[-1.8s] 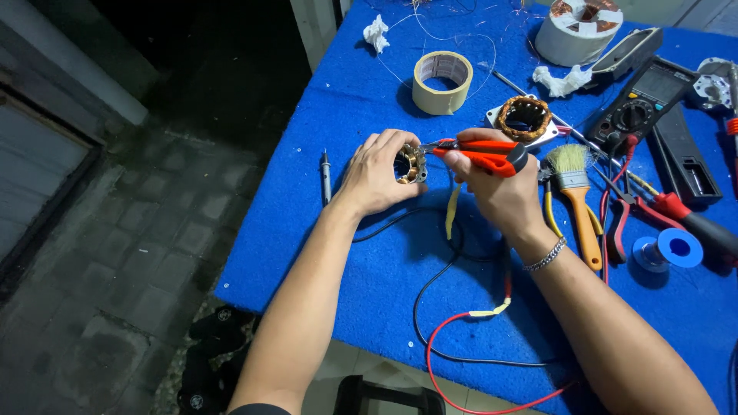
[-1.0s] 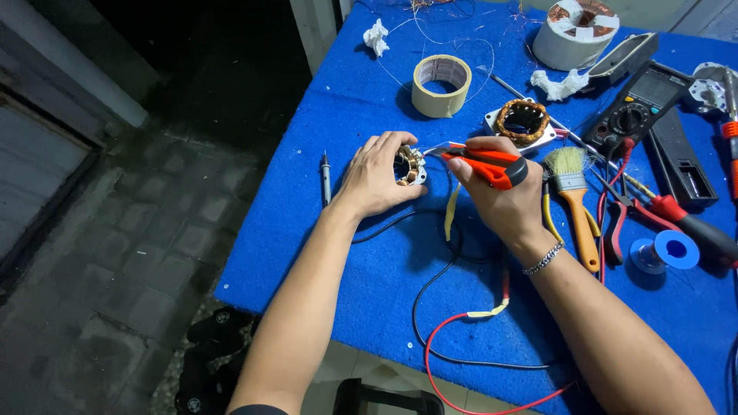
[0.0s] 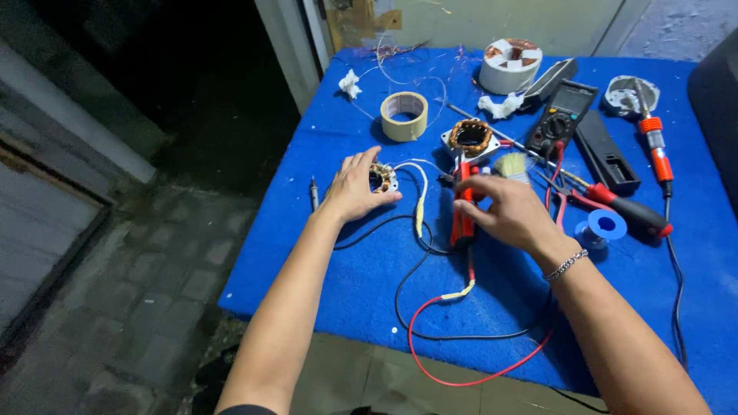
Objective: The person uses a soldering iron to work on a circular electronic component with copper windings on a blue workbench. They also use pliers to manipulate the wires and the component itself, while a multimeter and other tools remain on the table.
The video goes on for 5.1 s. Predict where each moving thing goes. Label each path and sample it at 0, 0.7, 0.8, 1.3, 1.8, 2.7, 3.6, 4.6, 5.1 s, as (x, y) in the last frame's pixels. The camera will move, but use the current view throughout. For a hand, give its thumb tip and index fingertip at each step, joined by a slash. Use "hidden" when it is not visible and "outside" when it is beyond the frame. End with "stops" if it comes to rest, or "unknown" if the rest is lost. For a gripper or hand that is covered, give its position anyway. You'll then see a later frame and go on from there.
orange utility knife: (464, 198) (523, 159) (534, 168) stops
gray test probe with black lead: (314, 195) (323, 224) (322, 220) (318, 164) (355, 175) stops
test probe with red taped lead: (470, 263) (470, 263) (477, 252) (448, 207) (444, 196) (422, 186) (423, 185) (417, 187) (416, 188)
left hand: (395, 198)/(377, 151) (309, 221)/(327, 223) (313, 223)/(323, 219) (298, 157)/(323, 143) (376, 168)/(370, 159) stops
right hand: (462, 205)/(457, 190) (496, 189)/(504, 183) (468, 244)/(481, 232) (454, 208)/(440, 188) (424, 192)/(426, 179) (412, 184)/(407, 172) stops

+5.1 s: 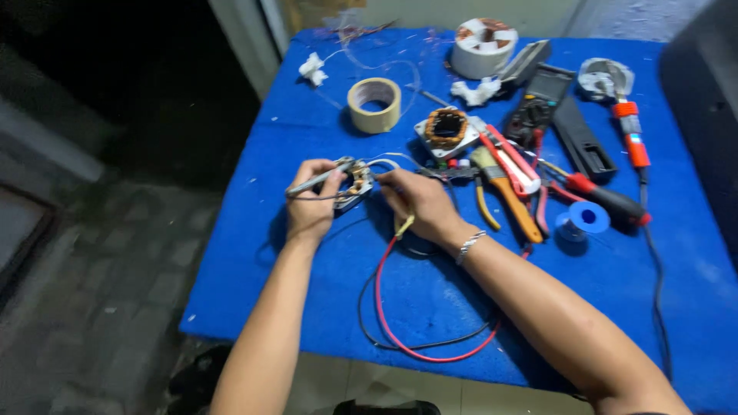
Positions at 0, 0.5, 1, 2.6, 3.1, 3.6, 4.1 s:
gray test probe with black lead: (317, 180) (308, 183) (311, 184) hidden (326, 178) (298, 176) (277, 178)
test probe with red taped lead: (390, 189) (402, 191) (406, 191) (401, 230) stops
paintbrush with orange handle: (504, 188) (504, 188) (504, 188) (437, 157) (410, 204) (402, 206) (335, 173)
left hand: (340, 170)/(337, 166) (329, 174)/(327, 174) (331, 178)/(330, 177) (352, 149)/(348, 129) (368, 203)/(333, 147) (312, 168)/(303, 148) (277, 163)/(277, 153)
right hand: (387, 191)/(381, 181) (388, 192)/(383, 185) (389, 193)/(383, 188) (419, 199)/(418, 174) (400, 194)/(402, 207) (395, 194)/(391, 208) (333, 178)/(327, 169)

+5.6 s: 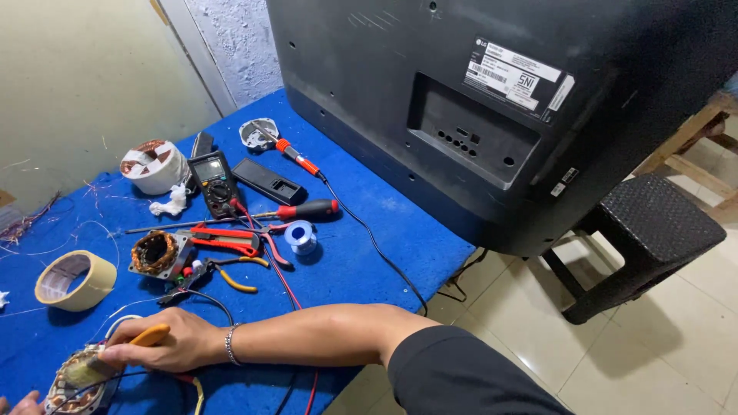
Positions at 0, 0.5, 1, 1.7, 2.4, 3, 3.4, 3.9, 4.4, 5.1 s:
small square stator with copper coils: (78, 382) (78, 382) (78, 382) (78, 382) (78, 382) (78, 382) (78, 382) (78, 382) (78, 382) (89, 400)
test probe with red taped lead: (175, 375) (175, 375) (175, 375) (175, 375) (175, 375) (175, 375) (175, 375) (175, 375) (144, 384) (128, 390)
paintbrush with orange handle: (118, 352) (128, 356) (125, 354) (79, 402) (104, 381) (115, 353) (121, 268) (111, 278) (136, 288) (136, 288)
right hand: (116, 357)/(111, 355) (121, 347)/(122, 359) (120, 333)/(123, 352) (96, 366)/(94, 386) (114, 341)/(123, 359) (106, 329)/(127, 331) (143, 253)/(137, 246) (150, 297)/(122, 285) (148, 407)/(135, 405) (116, 402)/(99, 398)

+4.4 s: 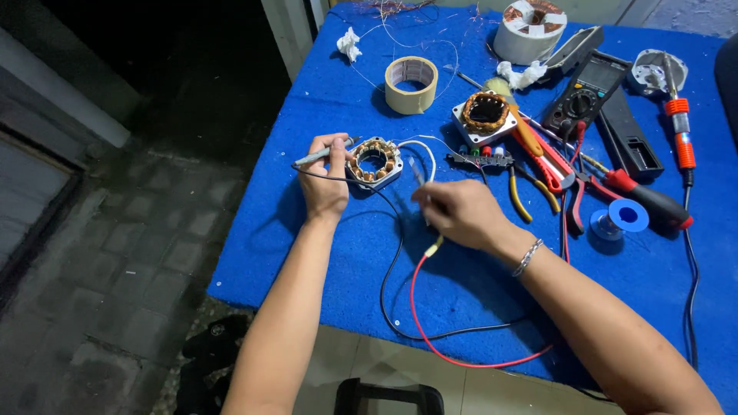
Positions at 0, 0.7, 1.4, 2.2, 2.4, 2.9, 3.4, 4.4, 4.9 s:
orange utility knife: (548, 159) (548, 159) (548, 159) (541, 142) (542, 140) (463, 147) (443, 181) (443, 212) (446, 214)
gray test probe with black lead: (321, 153) (346, 156) (350, 157) (314, 154) (318, 161) (339, 154) (354, 157) stops
left hand: (340, 140)/(349, 138) (377, 161)/(357, 134) (383, 165)/(358, 132) (325, 132)/(330, 127) (330, 132)/(341, 138) (371, 152)/(355, 141) (391, 185)/(366, 140) stops
right hand: (426, 210)/(420, 200) (421, 187)/(414, 174) (419, 197)/(413, 186) (540, 163)/(545, 144) (539, 170)/(558, 143) (462, 169)/(458, 128) (449, 193)/(431, 160) (420, 190)/(411, 162) (426, 190)/(414, 162)

